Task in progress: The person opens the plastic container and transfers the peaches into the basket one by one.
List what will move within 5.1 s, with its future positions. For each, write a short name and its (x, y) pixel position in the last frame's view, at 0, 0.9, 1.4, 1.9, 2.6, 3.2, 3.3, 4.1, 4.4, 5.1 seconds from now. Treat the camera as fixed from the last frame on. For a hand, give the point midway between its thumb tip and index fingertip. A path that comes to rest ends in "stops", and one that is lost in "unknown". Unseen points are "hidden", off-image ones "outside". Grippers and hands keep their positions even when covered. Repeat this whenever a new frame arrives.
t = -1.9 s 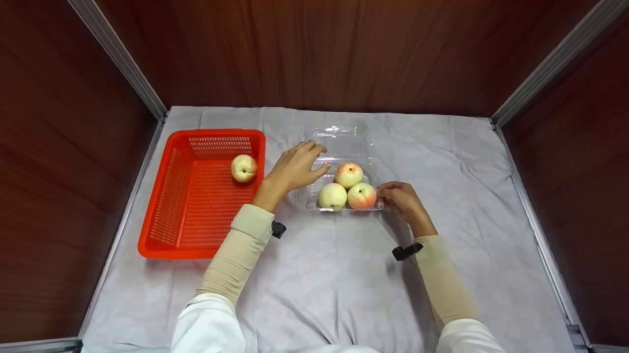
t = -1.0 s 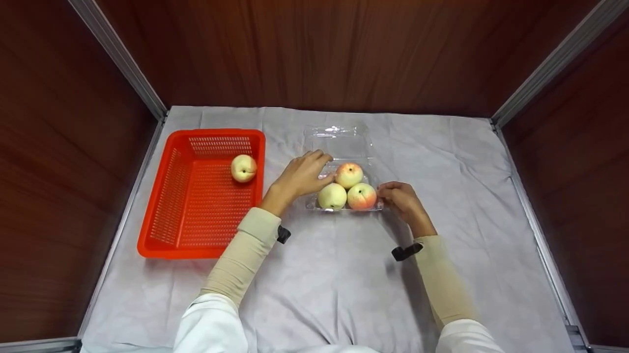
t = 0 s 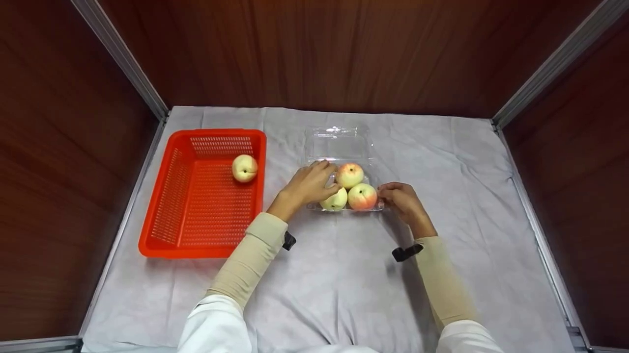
left hand: (342, 175) (348, 181) (349, 182) (348, 186) stops

